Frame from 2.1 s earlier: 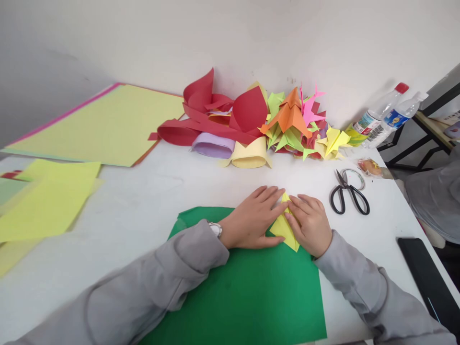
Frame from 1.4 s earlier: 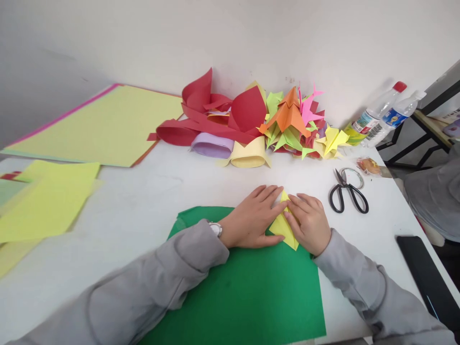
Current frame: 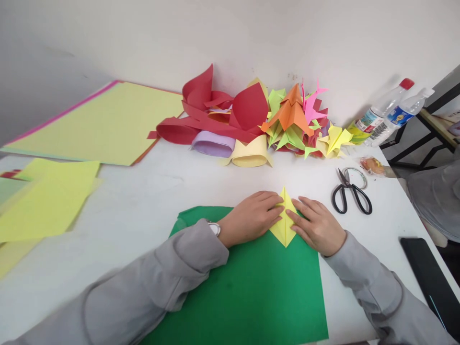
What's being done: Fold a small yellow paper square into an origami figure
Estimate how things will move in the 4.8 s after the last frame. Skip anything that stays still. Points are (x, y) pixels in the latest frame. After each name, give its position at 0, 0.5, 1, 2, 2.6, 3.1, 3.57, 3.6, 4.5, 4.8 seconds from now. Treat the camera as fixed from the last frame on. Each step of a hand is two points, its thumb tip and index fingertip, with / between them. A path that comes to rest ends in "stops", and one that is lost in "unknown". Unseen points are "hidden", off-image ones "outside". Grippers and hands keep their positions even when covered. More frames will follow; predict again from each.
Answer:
left hand: (282, 216)/(282, 213) (277, 213)/(287, 211) (277, 216)/(290, 214) (275, 215)/(289, 205) (279, 213)/(288, 200) (280, 214)/(288, 200) (283, 219)/(290, 201) (283, 220)/(290, 201) (286, 228)/(291, 200) (285, 228)/(290, 200)
right hand: (293, 226)/(286, 213) (300, 218)/(293, 213) (307, 214)/(293, 209) (302, 218)/(289, 213) (301, 219)/(288, 214) (302, 219)/(288, 214) (301, 223)/(287, 220) (301, 223)/(287, 220) (307, 222)/(291, 213) (305, 227)/(287, 222)

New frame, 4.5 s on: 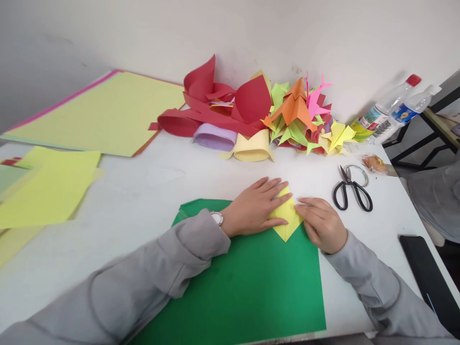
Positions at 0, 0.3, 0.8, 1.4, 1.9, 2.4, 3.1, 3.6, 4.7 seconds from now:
small folded yellow origami paper: (286, 215) (286, 215) (287, 215) (286, 213) (286, 214) (286, 213) (285, 214) (287, 206) (288, 204)
left hand: (287, 223)/(292, 196) (286, 223)/(291, 196) (287, 223)/(291, 196) (287, 221)/(291, 196) (286, 227)/(291, 196) (285, 229)/(291, 196) (285, 227)/(293, 197) (276, 213)/(279, 218) (273, 224)/(288, 221)
right hand: (308, 217)/(292, 208) (306, 222)/(288, 217) (311, 216)/(296, 213) (300, 235)/(287, 236) (298, 248)/(288, 251) (295, 259)/(289, 262) (299, 228)/(287, 227) (298, 224)/(281, 215) (299, 218)/(287, 216)

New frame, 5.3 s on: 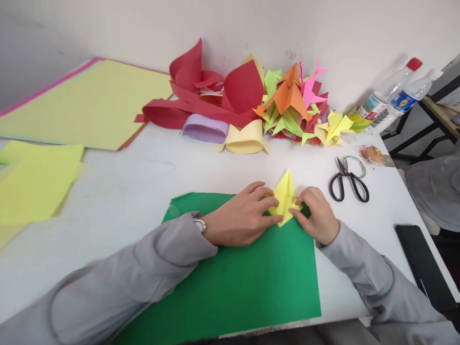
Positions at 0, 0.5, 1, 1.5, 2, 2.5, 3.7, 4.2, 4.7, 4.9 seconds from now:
left hand: (269, 222)/(283, 221) (268, 226)/(281, 225) (266, 231)/(278, 226) (268, 230)/(284, 229) (271, 231)/(286, 230) (266, 231)/(285, 230) (270, 238)/(289, 227) (269, 237)/(283, 227) (268, 228)/(279, 224) (268, 227)/(279, 225)
right hand: (293, 208)/(294, 206) (291, 207)/(291, 210) (282, 216)/(290, 208) (282, 215)/(290, 207) (283, 214)/(290, 208) (296, 202)/(293, 197) (293, 205)/(288, 200) (288, 210)/(290, 201) stops

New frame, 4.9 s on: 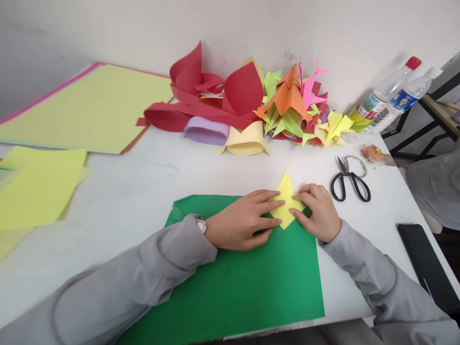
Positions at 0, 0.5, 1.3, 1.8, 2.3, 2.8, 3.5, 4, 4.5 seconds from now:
left hand: (270, 228)/(281, 226) (273, 235)/(287, 223) (272, 231)/(287, 220) (274, 232)/(288, 221) (276, 230)/(288, 221) (280, 232)/(288, 217) (285, 255)/(282, 237) (285, 254)/(283, 239) (285, 260)/(283, 242)
right hand: (291, 209)/(292, 200) (294, 207)/(291, 201) (290, 209)/(285, 201) (278, 208)/(283, 183) (280, 199)/(283, 180) (289, 188)/(284, 175) (293, 187)/(287, 171) (285, 216)/(280, 190) (288, 192)/(284, 172)

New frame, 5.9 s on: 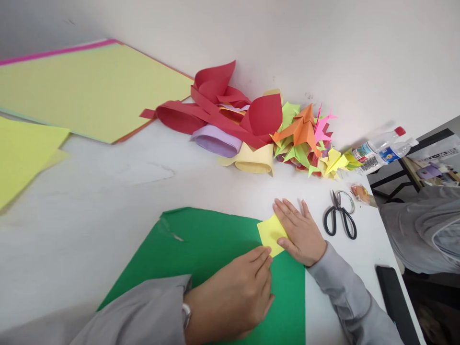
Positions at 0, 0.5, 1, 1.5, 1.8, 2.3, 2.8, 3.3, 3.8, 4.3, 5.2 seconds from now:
small folded yellow origami paper: (273, 234) (276, 231) (280, 233) (278, 233) (277, 233) (278, 234) (280, 234) (281, 233) stops
left hand: (277, 298)/(273, 274) (278, 290)/(280, 269) (276, 262)/(279, 237) (274, 267)/(279, 235) (274, 268)/(278, 236) (273, 270)/(277, 237) (273, 274)/(275, 238) (278, 266)/(274, 237) (288, 243)/(276, 236) (282, 226)/(276, 234) (283, 249)/(279, 232)
right hand: (273, 242)/(273, 206) (280, 223)/(280, 195) (282, 221)/(280, 196) (276, 236)/(269, 211) (277, 235)/(271, 211) (279, 235)/(272, 216) (281, 224)/(276, 207) (286, 217)/(280, 202) (287, 217)/(280, 201) (288, 215)/(280, 201) (288, 219)/(279, 213)

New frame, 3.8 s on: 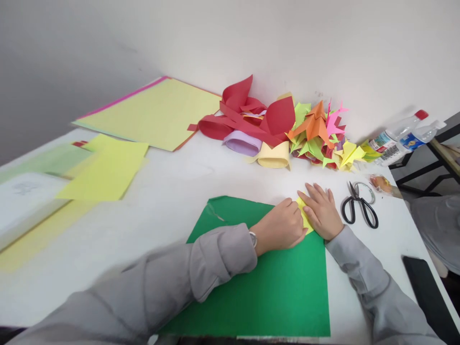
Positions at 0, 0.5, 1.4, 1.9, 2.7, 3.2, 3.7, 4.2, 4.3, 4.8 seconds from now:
left hand: (307, 228)/(296, 222) (301, 212)/(296, 220) (303, 233)/(299, 218) (300, 234)/(301, 220) (299, 236)/(301, 222) (298, 236)/(301, 224) (297, 236)/(299, 227) (298, 237)/(300, 226) (299, 236)/(300, 225) (302, 221)/(300, 216)
right hand: (305, 206)/(298, 193) (306, 205)/(298, 193) (305, 207)/(297, 202) (309, 203)/(302, 195) (309, 200)/(301, 191) (308, 200)/(301, 193) (305, 203)/(300, 196) (309, 204)/(306, 200) (307, 205)/(307, 203) (303, 208)/(307, 209)

